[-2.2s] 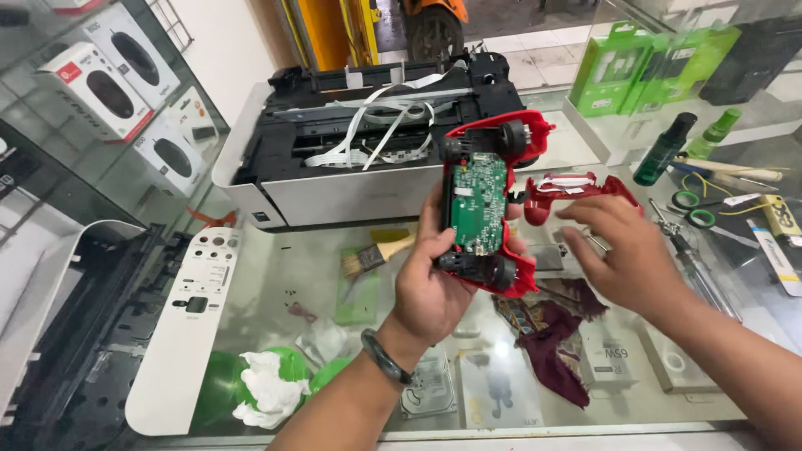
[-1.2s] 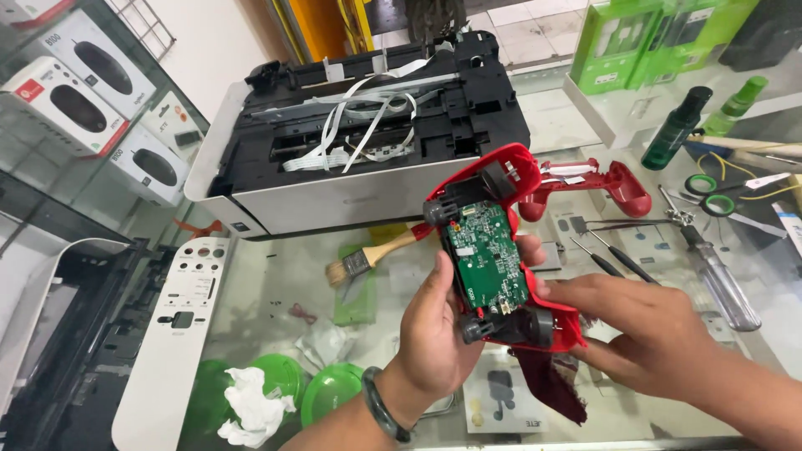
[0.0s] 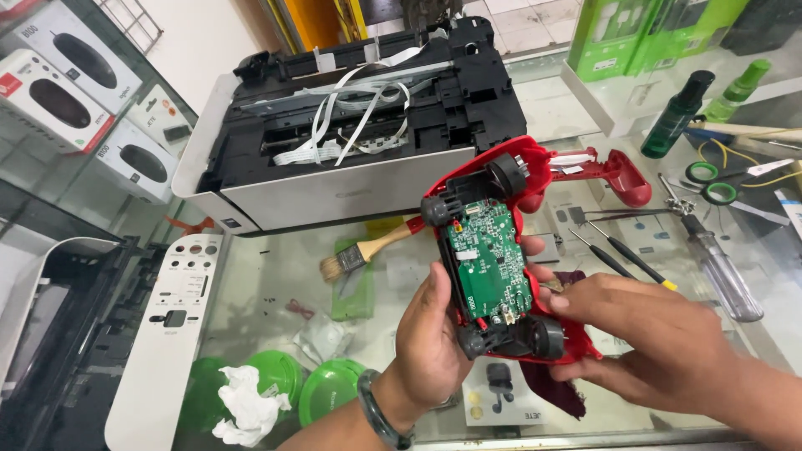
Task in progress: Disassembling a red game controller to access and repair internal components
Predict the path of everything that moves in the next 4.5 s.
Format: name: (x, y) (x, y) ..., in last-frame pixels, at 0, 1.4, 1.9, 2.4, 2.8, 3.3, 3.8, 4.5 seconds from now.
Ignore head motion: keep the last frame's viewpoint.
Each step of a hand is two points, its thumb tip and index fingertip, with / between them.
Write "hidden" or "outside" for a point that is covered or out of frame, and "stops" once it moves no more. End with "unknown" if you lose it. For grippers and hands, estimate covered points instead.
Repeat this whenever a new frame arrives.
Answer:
red game controller with exposed circuit board: (495, 261) (481, 252) (484, 253) (483, 252) (484, 254) (504, 270) (478, 255) (471, 249)
left hand: (437, 265)/(521, 245) (461, 266)/(488, 220) (455, 264)/(480, 217) (457, 261)/(486, 219) (464, 275)/(486, 222) (490, 285)/(508, 240) (474, 267)/(483, 229) (473, 262)/(480, 221)
right hand: (558, 375)/(554, 299) (553, 339)/(558, 308) (555, 348)/(555, 309) (561, 357)/(564, 308) (566, 334)/(580, 279) (576, 334)/(564, 278) (596, 300)/(617, 285) (566, 312)/(563, 265)

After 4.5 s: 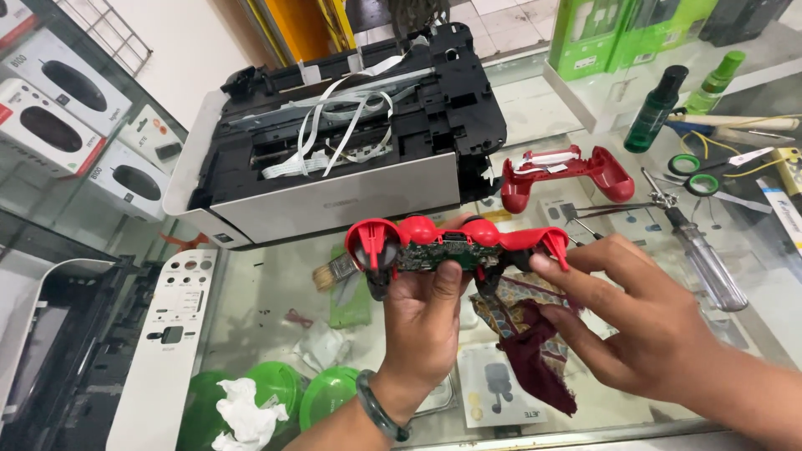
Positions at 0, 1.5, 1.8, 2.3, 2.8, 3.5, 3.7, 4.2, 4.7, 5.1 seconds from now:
red game controller with exposed circuit board: (451, 251) (439, 243) (446, 246) (444, 244) (454, 251) (441, 241) (447, 243) (468, 245) (480, 245) (487, 241)
left hand: (453, 263)/(461, 222) (442, 254)/(448, 228) (450, 260)/(451, 227) (449, 258)/(456, 221) (456, 262)/(461, 223) (445, 257)/(448, 228) (450, 261)/(441, 224) (475, 270)/(436, 221) (472, 281)/(440, 216) (476, 285)/(453, 221)
right hand: (547, 308)/(540, 261) (577, 293)/(566, 264) (557, 303)/(553, 258) (570, 311)/(564, 259) (544, 319)/(541, 252) (564, 310)/(555, 258) (557, 309)/(556, 245) (563, 287)/(567, 248) (580, 270)/(583, 249) (591, 261)/(598, 250)

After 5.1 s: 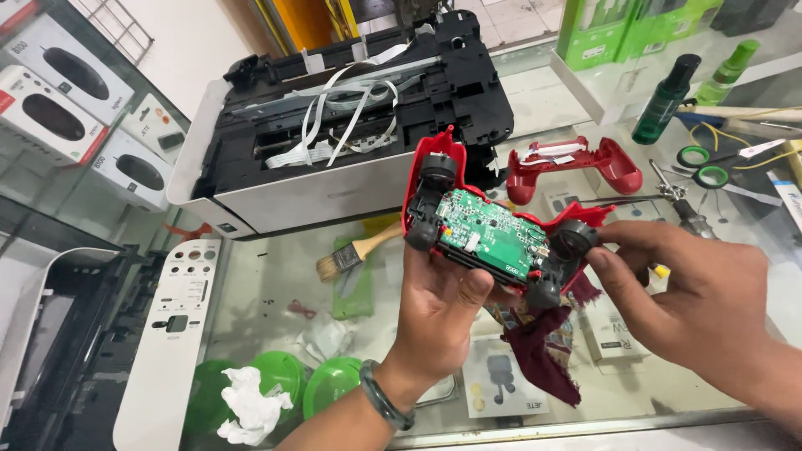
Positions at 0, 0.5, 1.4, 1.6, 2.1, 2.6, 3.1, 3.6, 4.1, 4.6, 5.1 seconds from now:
red game controller with exposed circuit board: (494, 231) (502, 235) (525, 245) (528, 249) (527, 253) (531, 264) (541, 278) (551, 287) (549, 288) (527, 244) (521, 237)
left hand: (484, 274)/(460, 210) (485, 275)/(470, 212) (489, 257)/(507, 232) (490, 256)/(509, 226) (488, 256)/(484, 215) (486, 264)/(481, 220) (493, 263)/(490, 232) (492, 265)/(490, 248) (498, 272)/(491, 250) (491, 267)/(458, 193) (483, 256)/(484, 215)
right hand: (599, 251)/(606, 241) (598, 253)/(597, 216) (558, 248)/(542, 242) (560, 259)/(520, 244) (552, 268)/(512, 253) (550, 278)/(509, 271) (571, 277)/(522, 289) (577, 276)/(524, 322) (577, 276)/(519, 298) (572, 256)/(539, 236) (567, 247)/(567, 174)

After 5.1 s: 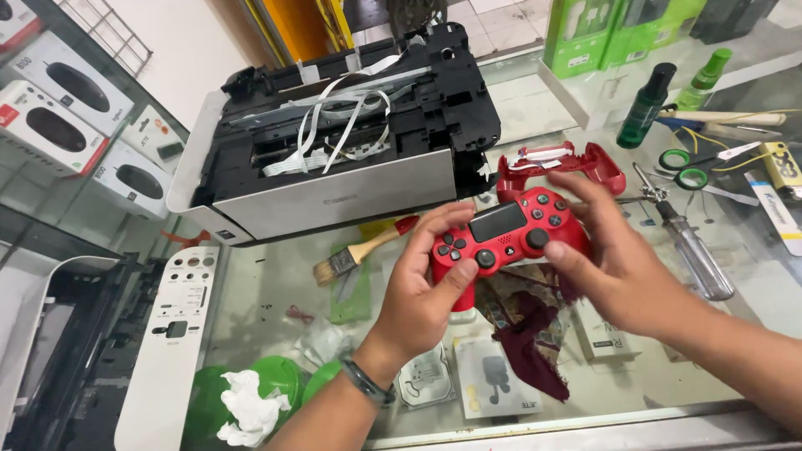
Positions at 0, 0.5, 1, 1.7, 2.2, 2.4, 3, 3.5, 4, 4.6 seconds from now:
red game controller with exposed circuit board: (508, 238) (513, 246) (516, 257) (532, 262) (525, 261) (518, 262) (522, 274) (522, 273) (512, 271) (529, 321)
left hand: (470, 256)/(472, 218) (473, 265)/(475, 216) (497, 294)/(479, 231) (478, 280)/(494, 243) (492, 281)/(470, 214) (490, 280)/(464, 211) (503, 293)/(503, 245) (499, 293)/(499, 240) (493, 289)/(479, 235) (508, 345)/(501, 311)
right hand: (551, 247)/(551, 177) (548, 263)/(538, 195) (543, 292)/(541, 207) (533, 289)/(554, 206) (533, 288)/(546, 207) (527, 290)/(536, 211) (534, 297)/(536, 219) (533, 299)/(540, 219) (524, 289)/(518, 272) (559, 345)/(547, 311)

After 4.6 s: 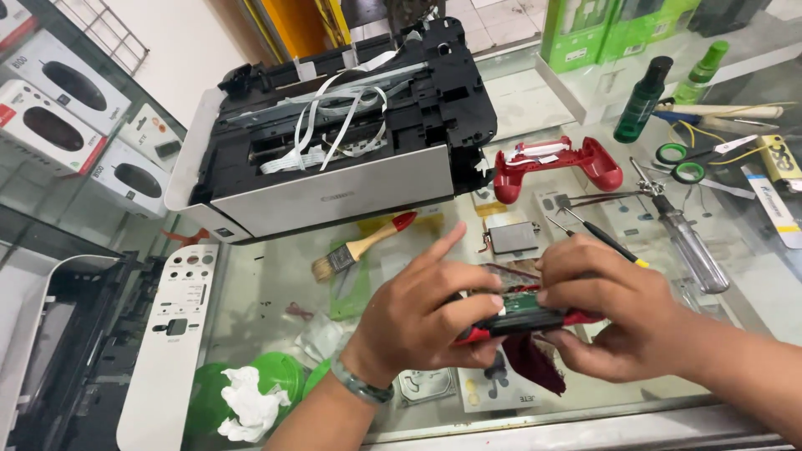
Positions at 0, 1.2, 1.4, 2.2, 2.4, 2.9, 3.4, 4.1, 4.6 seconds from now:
red game controller with exposed circuit board: (524, 313) (524, 331) (527, 330) (521, 266) (516, 265) (512, 247) (509, 248) (492, 251) (339, 206)
maroon patterned cloth: (529, 351) (529, 351) (529, 351) (529, 351) (529, 351) (529, 351) (529, 351) (529, 351) (518, 331)
left hand: (503, 337)/(496, 303) (496, 390)/(494, 356) (495, 383)/(499, 357) (488, 289)/(481, 210) (485, 291)/(476, 215) (478, 266)/(471, 217) (473, 260)/(472, 219) (467, 254)/(454, 208) (312, 200)/(341, 172)
right hand: (554, 337)/(542, 303) (544, 383)/(554, 342) (548, 373)/(557, 339) (621, 328)/(617, 270) (576, 244)/(546, 234) (562, 278)/(547, 247) (565, 280)/(544, 244) (560, 290)/(527, 218) (493, 343)/(478, 323)

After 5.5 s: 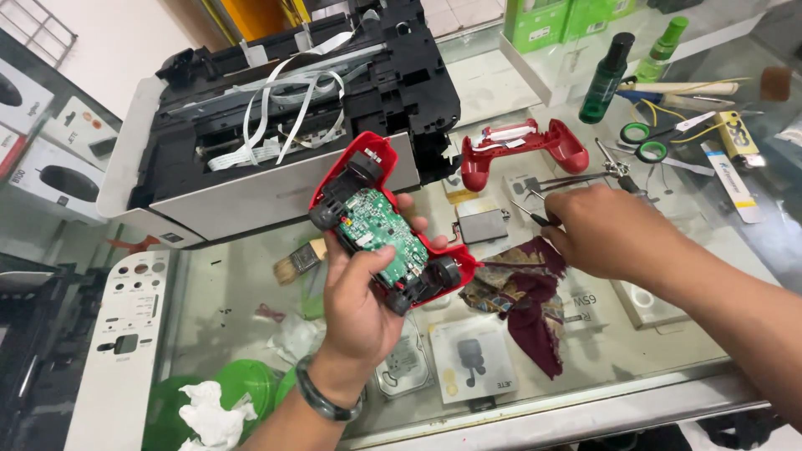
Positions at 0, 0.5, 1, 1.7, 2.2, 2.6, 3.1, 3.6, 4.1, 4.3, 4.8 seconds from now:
red game controller with exposed circuit board: (386, 234) (446, 270) (458, 271) (458, 272) (464, 269) (466, 272) (471, 278) (472, 280) (475, 282) (473, 282) (481, 287)
black precision screwdriver with pink cap: (544, 222) (510, 273) (491, 265) (490, 267) (496, 266) (504, 269) (515, 274) (516, 271) (518, 269) (522, 267) (530, 269)
left hand: (390, 251)/(370, 195) (447, 299)/(439, 228) (458, 305)/(450, 230) (458, 299)/(443, 216) (467, 299)/(446, 216) (471, 301)/(446, 221) (479, 309)/(464, 235) (480, 313)/(458, 234) (483, 316)/(461, 236) (482, 319)/(460, 240) (492, 317)/(471, 245)
right hand: (551, 232)/(571, 228) (554, 290)/(544, 255) (538, 292)/(533, 266) (534, 290)/(528, 265) (535, 291)/(530, 266) (541, 292)/(547, 280) (545, 300)/(551, 292) (544, 300)/(548, 284) (539, 301)/(549, 286) (550, 292)/(555, 293) (544, 300)/(554, 286)

